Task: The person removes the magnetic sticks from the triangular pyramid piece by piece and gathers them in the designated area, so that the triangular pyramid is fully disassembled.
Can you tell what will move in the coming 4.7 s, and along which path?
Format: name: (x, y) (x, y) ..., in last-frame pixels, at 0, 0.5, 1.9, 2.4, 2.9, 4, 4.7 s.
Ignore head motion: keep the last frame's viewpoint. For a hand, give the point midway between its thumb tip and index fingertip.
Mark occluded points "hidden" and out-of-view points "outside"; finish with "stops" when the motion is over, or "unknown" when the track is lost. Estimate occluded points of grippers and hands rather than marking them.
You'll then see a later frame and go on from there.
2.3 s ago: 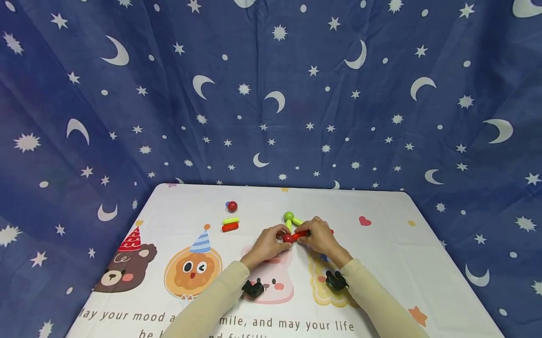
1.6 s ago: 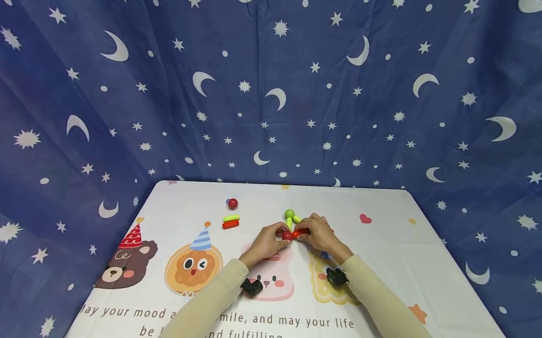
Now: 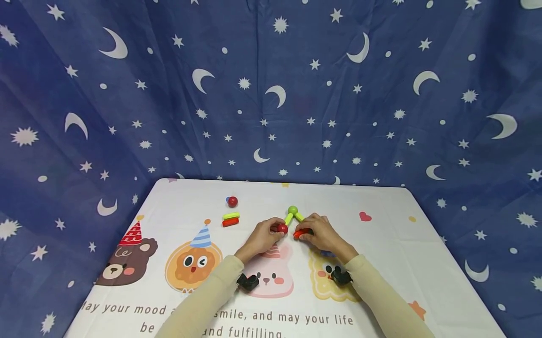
red magnetic ball: (283, 228) (277, 221) (270, 212) (271, 212) (271, 213) (264, 212) (238, 207)
left hand: (284, 228) (280, 222) (273, 212) (273, 212) (273, 213) (266, 212) (239, 206)
right hand: (296, 234) (297, 234) (293, 212) (283, 211) stops

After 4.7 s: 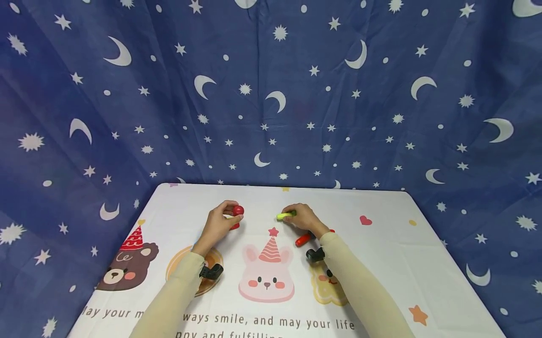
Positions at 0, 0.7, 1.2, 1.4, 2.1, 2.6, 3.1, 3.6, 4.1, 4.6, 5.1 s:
red magnetic ball: (239, 210) (222, 206) stops
left hand: (240, 210) (224, 205) (222, 205) (222, 206) (221, 205) (227, 204) (246, 213) (271, 225) (295, 235) (302, 237) (303, 240)
right hand: (282, 216) (282, 216) (282, 216) (282, 216) (282, 216) (287, 210) (297, 214) (307, 224) (315, 228) stops

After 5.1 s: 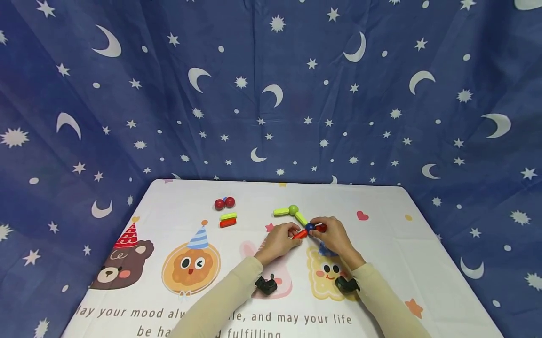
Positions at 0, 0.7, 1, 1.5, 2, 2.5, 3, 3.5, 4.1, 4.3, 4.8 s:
red magnetic stick: (300, 235) (299, 234) (298, 234) (293, 235) (280, 233) (263, 230) (248, 228) (236, 228) (229, 227) stops
left hand: (300, 236) (299, 235) (299, 236) (295, 236) (280, 233) (263, 231) (249, 229) (236, 228) (228, 228) stops

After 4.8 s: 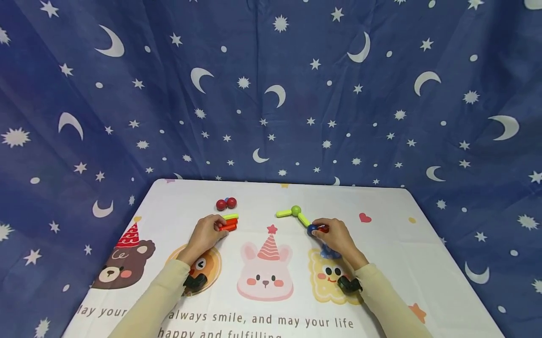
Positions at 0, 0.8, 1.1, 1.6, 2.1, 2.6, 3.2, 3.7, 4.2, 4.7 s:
left hand: (227, 228) (223, 223) (228, 220) (246, 215) (265, 212) (275, 210) (283, 211) (284, 212) (284, 213) (278, 215)
right hand: (312, 228) (312, 228) (312, 228) (310, 219) (302, 212) (299, 208) (293, 208) stops

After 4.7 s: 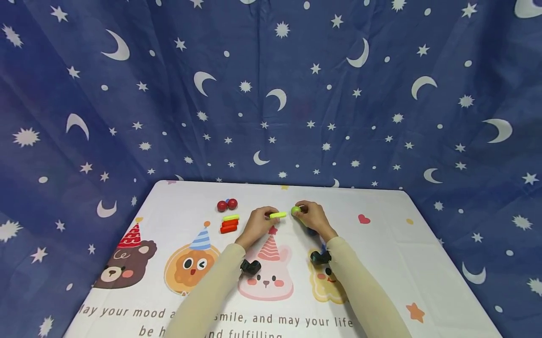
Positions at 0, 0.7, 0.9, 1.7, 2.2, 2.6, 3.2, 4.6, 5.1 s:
yellow-green magnetic stick: (278, 215) (264, 220) (259, 223) (244, 228) (236, 230) (230, 231) stops
left hand: (278, 216) (265, 221) (260, 223) (244, 228) (237, 231) (230, 233) (228, 233) (240, 220) (263, 212)

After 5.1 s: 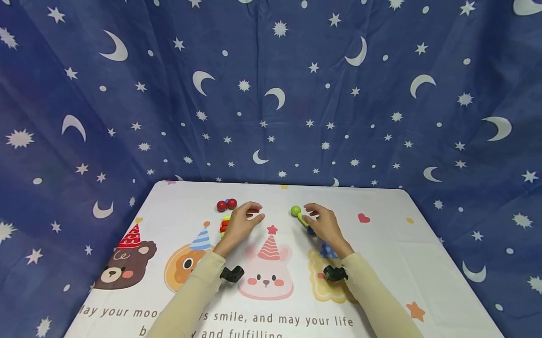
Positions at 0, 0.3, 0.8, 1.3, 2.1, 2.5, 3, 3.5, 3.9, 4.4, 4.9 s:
green magnetic ball: (296, 211) (296, 211) (296, 211) (295, 211) (289, 216) (289, 217) (287, 215) (285, 214) (281, 212) (273, 212) (260, 212)
left hand: (262, 211) (273, 209) (282, 208) (287, 210) (292, 214) (292, 217) (290, 215) (287, 214) (282, 212) (276, 211) (262, 212)
right hand: (302, 211) (303, 214) (302, 216) (300, 216) (298, 220) stops

